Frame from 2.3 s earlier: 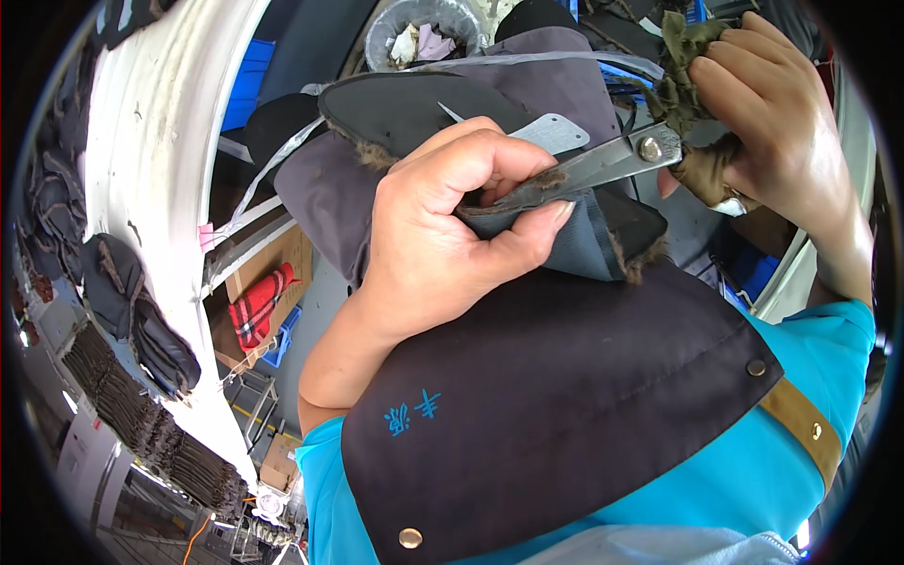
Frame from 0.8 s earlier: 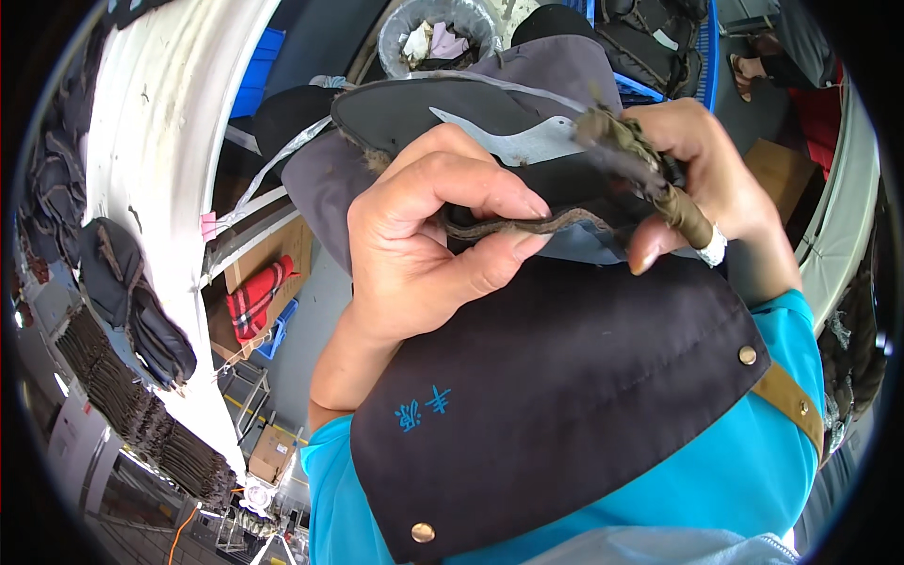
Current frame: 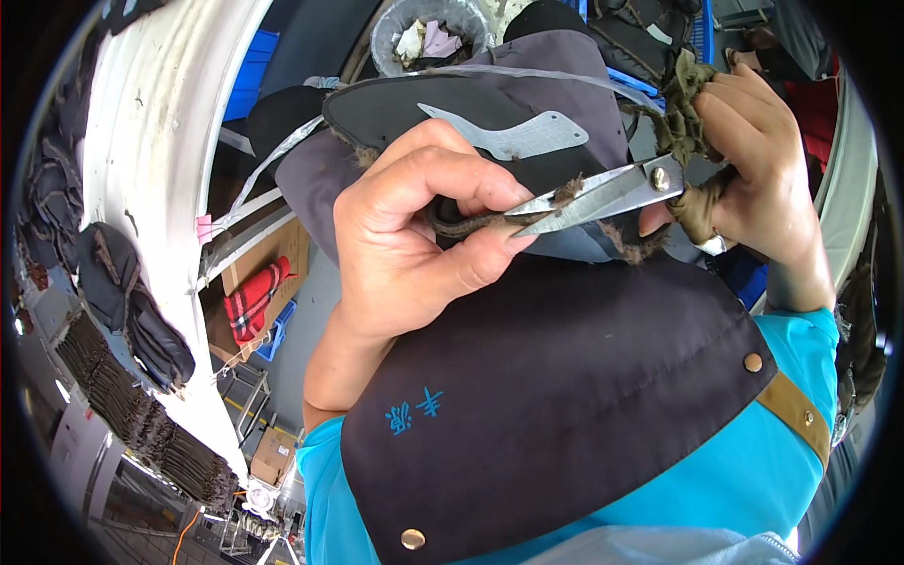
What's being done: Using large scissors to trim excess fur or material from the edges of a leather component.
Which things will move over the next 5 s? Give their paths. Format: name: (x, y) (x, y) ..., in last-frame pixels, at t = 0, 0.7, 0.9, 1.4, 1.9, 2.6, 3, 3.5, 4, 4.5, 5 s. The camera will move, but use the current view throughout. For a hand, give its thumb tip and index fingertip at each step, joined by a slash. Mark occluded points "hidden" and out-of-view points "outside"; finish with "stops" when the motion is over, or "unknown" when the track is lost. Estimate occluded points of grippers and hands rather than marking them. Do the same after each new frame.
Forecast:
large scissors with cloth-wrapped handles: (660, 178) (662, 180) (660, 178) (681, 111) (600, 136) (583, 124) (573, 116) (590, 116) (606, 52) (595, 50) (606, 57)
black and blue fur-edged leather piece: (501, 153) (501, 153) (500, 151) (502, 154) (463, 183) (452, 166) (458, 170) (469, 186) (453, 180) (59, 296) (105, 297)
left hand: (532, 248)/(513, 189) (533, 239)/(514, 194) (528, 234)/(514, 194) (532, 233)/(496, 191) (488, 277)/(493, 281) (500, 238)/(469, 206) (485, 226)/(468, 208) (504, 281)/(505, 270) (426, 223)/(439, 197) (100, 339)/(97, 318) (129, 182)/(137, 166)
right hand: (662, 198)/(719, 144) (664, 211)/(725, 142) (670, 205)/(718, 136) (667, 231)/(635, 146) (577, 249)/(569, 204) (567, 228)/(532, 143) (564, 219)/(528, 122) (579, 218)/(538, 128) (591, 30)/(593, 55) (570, 38)/(579, 55) (577, 43)/(583, 59)

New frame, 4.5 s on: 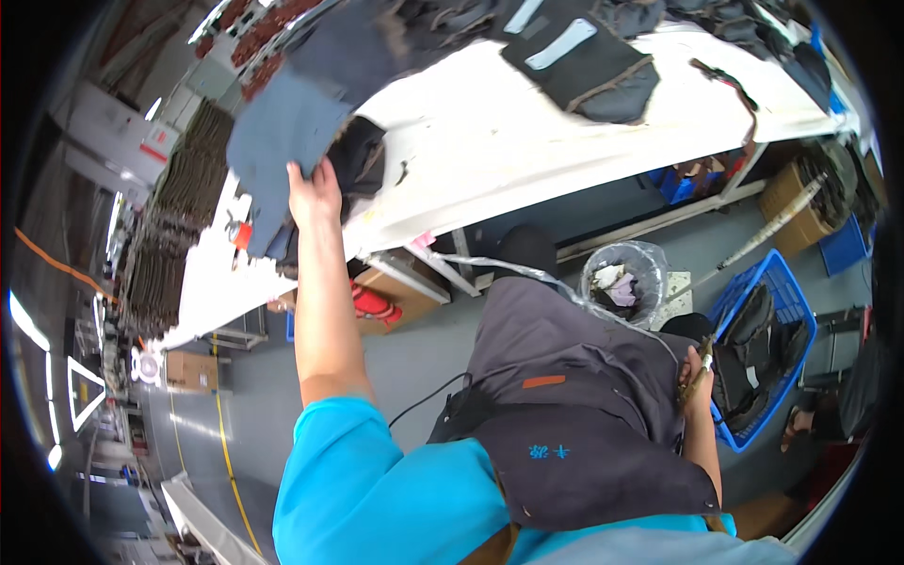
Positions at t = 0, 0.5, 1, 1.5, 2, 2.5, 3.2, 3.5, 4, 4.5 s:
large scissors with cloth-wrapped handles: (699, 362) (701, 370) (697, 360) (701, 353) (809, 325) (774, 349) (693, 380) (679, 383) (695, 445) (679, 456)
black and blue fur-edged leather piece: (311, 106) (320, 163) stops
black and blue fur-edged leather piece: (582, 68) (582, 68) (574, 67) (546, 67) (691, 259) (670, 355) (619, 415) (618, 415) (633, 408) (633, 408)
left hand: (286, 167)/(298, 157) (447, 163)/(449, 158) (617, 124)/(610, 78) (559, 99)/(546, 80) (586, 373)/(606, 345) (616, 348)/(623, 295) (630, 428)/(630, 418) (618, 429)/(618, 421) stops
right hand: (692, 347)/(688, 360) (693, 352)/(689, 363) (682, 353)/(675, 362) (686, 344)/(674, 348) (793, 301)/(787, 274) (727, 386)/(743, 348) (642, 438)/(657, 413) (638, 432)/(651, 382) (664, 501)/(702, 428) (672, 480)/(704, 442)

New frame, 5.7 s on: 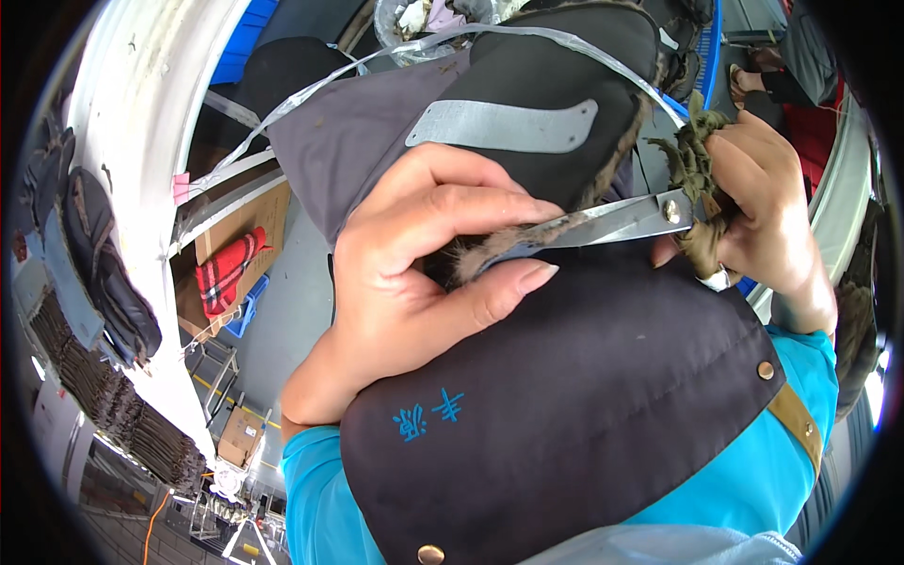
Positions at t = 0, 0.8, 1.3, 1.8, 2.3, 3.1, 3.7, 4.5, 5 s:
large scissors with cloth-wrapped handles: (672, 210) (655, 211) (646, 191) (666, 151) (681, 164) (661, 184) (658, 187) (663, 197) (663, 200)
black and blue fur-edged leather piece: (534, 134) (523, 139) (515, 138) (527, 108) (569, 124) (573, 146) (560, 146) (560, 150) (551, 148)
left hand: (524, 270)/(528, 215) (522, 271)/(529, 217) (528, 259)/(526, 202) (508, 171)/(489, 121) (566, 178)/(573, 144) (569, 196)/(585, 173) (563, 199)/(589, 170) (561, 221)/(568, 218) (569, 247)/(569, 240)
right hand: (667, 243)/(715, 186) (652, 233)/(695, 158) (640, 223)/(683, 173) (664, 176)/(688, 151) (672, 198)/(679, 150) (655, 212)/(676, 192) (646, 226)/(668, 190) (660, 244)/(664, 189) (679, 223)/(701, 176)

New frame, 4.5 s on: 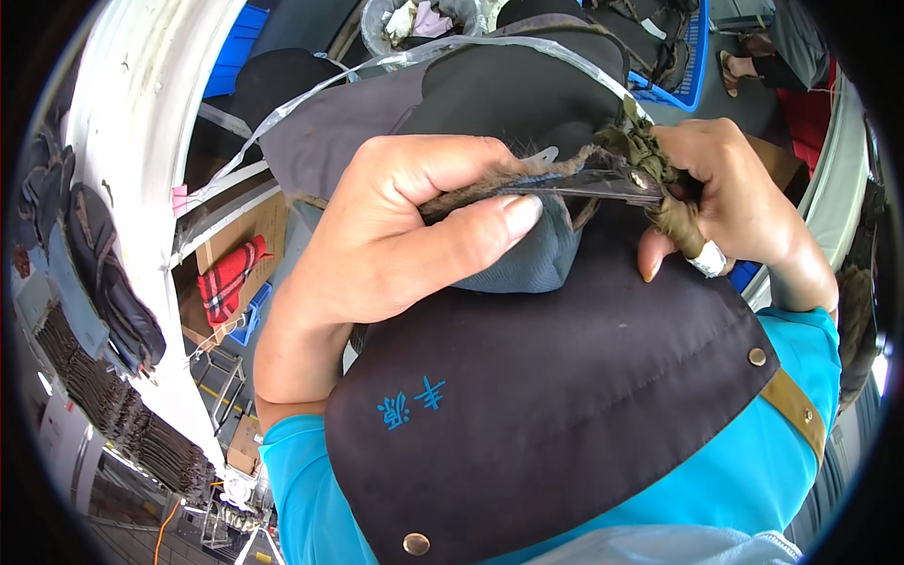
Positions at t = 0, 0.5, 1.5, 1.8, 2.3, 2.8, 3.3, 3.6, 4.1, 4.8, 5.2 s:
large scissors with cloth-wrapped handles: (643, 184) (641, 186) (645, 204) (641, 209) (639, 206) (651, 100) (563, 75) (525, 70) (605, 176) (604, 175) (615, 149)
black and blue fur-edged leather piece: (520, 141) (513, 140) (496, 145) (493, 147) (493, 145) (517, 129) (441, 110) (410, 123) (439, 136) (449, 133) (452, 127)
left hand: (523, 210)/(534, 207) (535, 235)/(538, 229) (553, 264)/(516, 261) (550, 278)/(518, 264) (549, 276)/(524, 262) (531, 254)/(510, 190) (468, 181)/(432, 126) (449, 190)/(422, 160) (446, 211)/(440, 185) (455, 223)/(438, 186) (443, 193)/(427, 160)
right hand: (642, 231)/(643, 175) (659, 208)/(679, 159) (667, 234)/(684, 163) (666, 235)/(682, 159) (664, 239)/(691, 168) (652, 280)/(601, 157) (500, 186)/(512, 151) (467, 201)/(478, 158) (587, 226)/(620, 179) (600, 202)/(653, 144) (580, 217)/(604, 165)

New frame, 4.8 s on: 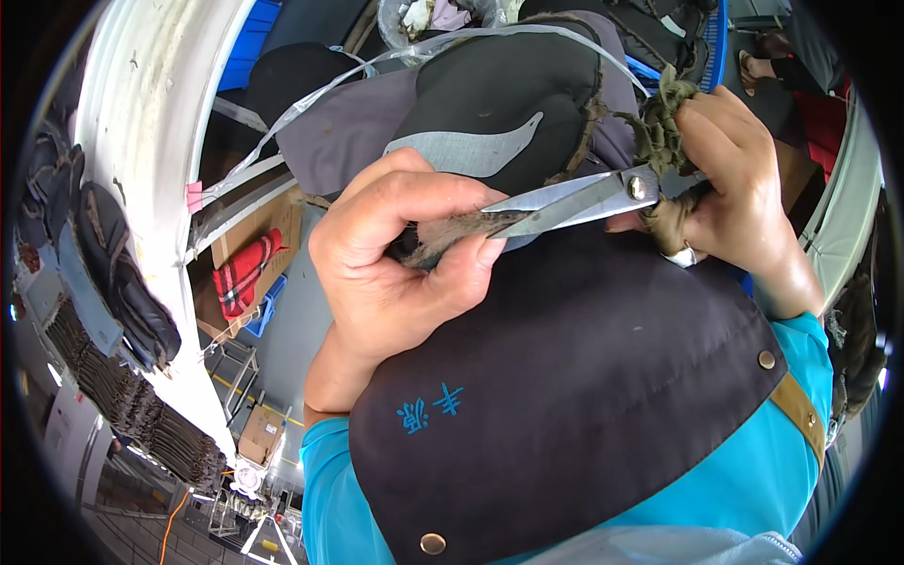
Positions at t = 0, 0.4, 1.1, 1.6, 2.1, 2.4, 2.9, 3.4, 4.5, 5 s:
large scissors with cloth-wrapped handles: (637, 186) (650, 162) (629, 177) (639, 181) (643, 184) (642, 195) (650, 205) (655, 212) (634, 135) (647, 194)
left hand: (490, 235)/(477, 198) (482, 206)/(467, 172) (498, 219)/(468, 176) (514, 221)/(494, 188) (510, 227)/(510, 200) (521, 242)/(522, 213) (507, 253)/(515, 225) (521, 267)/(530, 241) (531, 239)/(531, 204) (538, 248)/(536, 217)
right hand: (631, 213)/(687, 159) (613, 229)/(638, 177) (610, 211)/(669, 156) (627, 210)/(698, 166) (647, 220)/(691, 165) (642, 226)/(701, 168) (655, 242)/(704, 180) (669, 240)/(702, 168) (648, 313)/(611, 163) (678, 244)/(691, 158)

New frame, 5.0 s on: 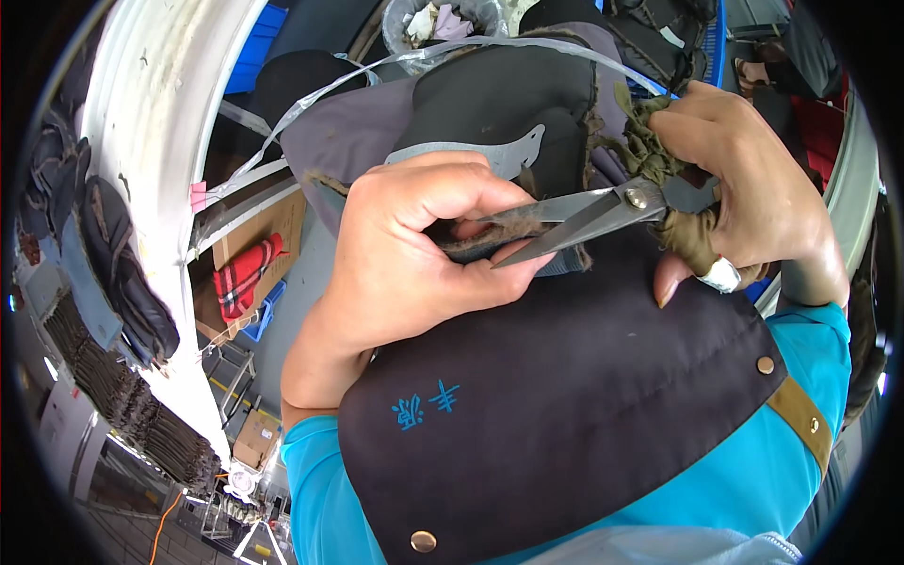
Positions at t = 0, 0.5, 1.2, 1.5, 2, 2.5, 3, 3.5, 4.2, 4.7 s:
large scissors with cloth-wrapped handles: (637, 198) (622, 187) (633, 123) (687, 165) (733, 98) (696, 2) outside outside hidden outside
black and blue fur-edged leather piece: (487, 141) (484, 144) (502, 139) (527, 202) (485, 137) outside outside outside outside (486, 35)
left hand: (529, 247)/(526, 217) (525, 235)/(517, 212) (533, 239)/(531, 197) (548, 287)/(581, 287) (534, 228)/(556, 260) (605, 73)/(589, 30) unknown
right hand: (668, 246)/(680, 162) (657, 223)/(673, 146) (581, 246)/(581, 145) (577, 246)/(602, 186) (571, 139)/(601, 109) (595, 32)/outside outside outside outside (545, 39)/(547, 18)

